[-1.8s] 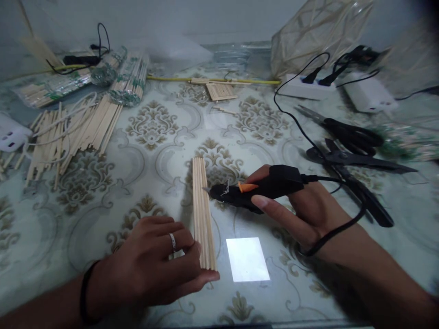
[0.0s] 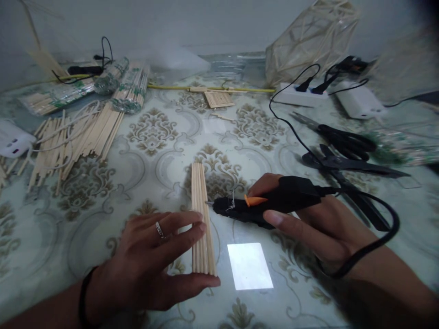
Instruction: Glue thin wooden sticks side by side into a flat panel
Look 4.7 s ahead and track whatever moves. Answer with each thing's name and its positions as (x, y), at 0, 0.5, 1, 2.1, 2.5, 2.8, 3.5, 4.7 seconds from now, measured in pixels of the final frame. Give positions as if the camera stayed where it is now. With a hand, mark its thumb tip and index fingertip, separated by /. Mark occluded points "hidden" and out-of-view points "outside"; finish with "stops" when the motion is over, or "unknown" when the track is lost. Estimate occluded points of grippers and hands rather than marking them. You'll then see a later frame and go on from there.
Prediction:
black hot glue gun: (263, 202) (265, 204) (267, 207) (270, 210) (275, 218) (270, 217) (276, 223) (278, 236)
left hand: (218, 278)/(202, 234) (217, 281)/(201, 236) (216, 278)/(200, 236) (217, 277)/(196, 234) (220, 282)/(194, 233) (220, 285)/(196, 233) (225, 294)/(197, 235) (225, 292)/(193, 242)
right hand: (260, 209)/(243, 199) (259, 209)/(247, 205) (258, 213)/(253, 212) (262, 215)/(255, 214) (267, 228)/(258, 229) (263, 228)/(253, 223) (270, 234)/(261, 237) (285, 242)/(265, 239)

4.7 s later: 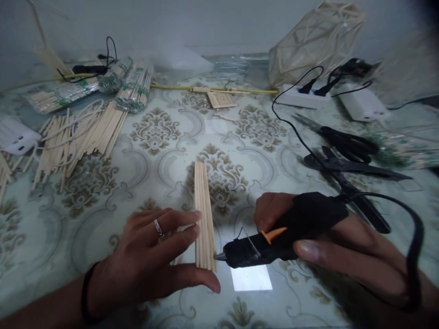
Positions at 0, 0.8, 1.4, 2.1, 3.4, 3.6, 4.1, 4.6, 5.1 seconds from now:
flat panel of wooden sticks: (204, 215) (204, 214) (205, 219) (207, 243) (205, 242) (204, 242) (203, 244) (201, 251) (204, 250)
black hot glue gun: (280, 234) (270, 207) (254, 190) (245, 184) (245, 190) (245, 191) (243, 188) (249, 180) (245, 186)
left hand: (227, 288)/(196, 240) (224, 287)/(197, 236) (223, 300)/(205, 239) (226, 323)/(211, 263) outside/(206, 256) outside/(202, 255) outside/(202, 255) outside/(196, 260) outside/(204, 263)
right hand: (287, 240)/(267, 238) (275, 214)/(252, 202) (247, 194)/(238, 189) (241, 192)/(234, 183) (246, 200)/(234, 188) (246, 202)/(234, 190) (251, 198)/(229, 190) (249, 186)/(236, 176) (246, 191)/(233, 183)

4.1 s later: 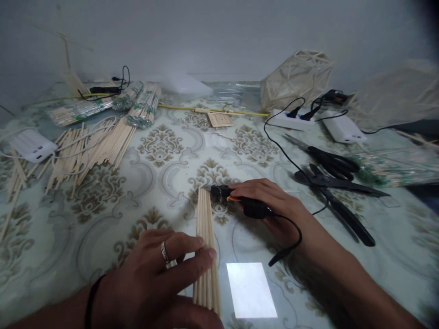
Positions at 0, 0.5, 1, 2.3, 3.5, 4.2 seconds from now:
flat panel of wooden sticks: (205, 248) (203, 254) (206, 254) (210, 248) (207, 229) (202, 225)
black hot glue gun: (239, 199) (246, 193) (241, 198) (250, 200) (256, 192) (253, 195)
left hand: outside/(204, 258) outside/(199, 263) outside/(205, 266) outside/(213, 270) (229, 309)/(213, 251) (211, 287)/(208, 249)
right hand: (247, 209)/(227, 201) (246, 198)/(234, 189) (243, 202)/(231, 195) (244, 208)/(240, 190) (249, 194)/(248, 187) (246, 196)/(246, 189)

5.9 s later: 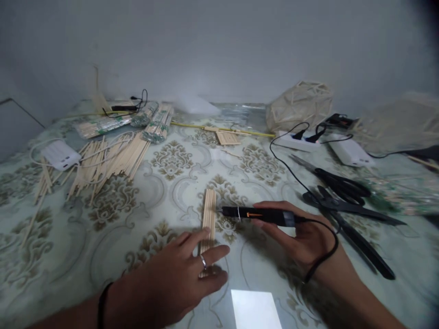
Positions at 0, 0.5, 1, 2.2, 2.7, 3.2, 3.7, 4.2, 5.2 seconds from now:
flat panel of wooden sticks: (208, 228) (205, 235) (204, 242) (203, 235) (197, 269) (194, 271) (190, 257) (202, 258) (204, 273)
black hot glue gun: (257, 215) (252, 213) (257, 208) (276, 203) (239, 199) (232, 205) stops
left hand: (201, 280)/(213, 276) (194, 289)/(197, 287) (194, 262)/(202, 262) (188, 207)/(183, 218) (192, 217)/(188, 217) (190, 219)/(187, 219) (185, 210)/(181, 215) (192, 211)/(188, 213) (205, 247)/(198, 252)
right hand: (250, 215)/(250, 208) (252, 220)/(250, 209) (256, 213)/(255, 203) (270, 210)/(269, 198) (252, 221)/(242, 200) (224, 265)/(221, 265) (199, 263)/(196, 273) (222, 236)/(216, 241) (193, 274)/(225, 294)

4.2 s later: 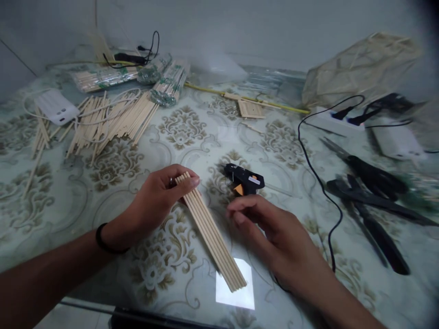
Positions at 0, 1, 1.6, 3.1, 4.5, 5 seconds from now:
flat panel of wooden sticks: (210, 230) (209, 244) (206, 234) (199, 200) (238, 269) (240, 259)
left hand: (204, 182)/(197, 184) (217, 220)/(207, 225) (214, 207)/(201, 218) (219, 217)/(212, 231) (206, 233)/(217, 231) (214, 220)/(211, 223)
right hand: (235, 211)/(227, 215) (200, 245)/(230, 266) (205, 236)/(229, 258) (207, 237)/(230, 258) (223, 231)/(216, 234) (213, 238)/(210, 227)

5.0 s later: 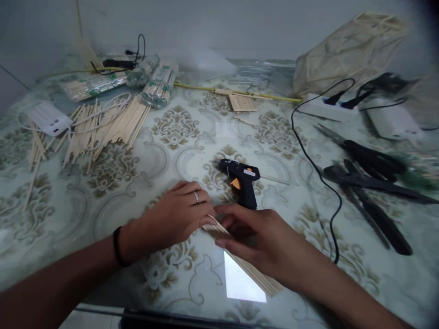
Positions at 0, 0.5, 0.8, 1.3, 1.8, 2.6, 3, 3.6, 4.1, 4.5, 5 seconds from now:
flat panel of wooden sticks: (237, 253) (204, 245) (204, 251) (224, 283) (224, 283) (224, 283) (224, 283) (224, 283) (226, 294) (234, 276) (234, 258)
black hot glue gun: (241, 176) (241, 176) (241, 176) (239, 178) (234, 175) (238, 169) (252, 165) (289, 160) (266, 167) (240, 178) (239, 175)
single thin wooden stick: hidden hidden hidden hidden hidden hidden (111, 163) (230, 191) (245, 224) (228, 230) (222, 231)
left hand: (212, 218)/(210, 220) (203, 207)/(197, 192) (201, 207)/(200, 194) (140, 152)/(136, 142) (135, 161)/(131, 148) (120, 167)/(115, 157) (112, 175)/(107, 167) (214, 225)/(208, 208) (217, 272)/(213, 228) outside/(232, 238) (214, 292)/(234, 232)
right hand: (212, 235)/(209, 224) (208, 244)/(194, 225) (206, 240)/(200, 230) (235, 189)/(254, 203) (235, 191)/(243, 188) (227, 189)/(231, 183) (232, 179)/(232, 171) (251, 162)/(241, 158) (234, 177)/(231, 177) (215, 192)/(215, 188) (216, 192)/(216, 186)

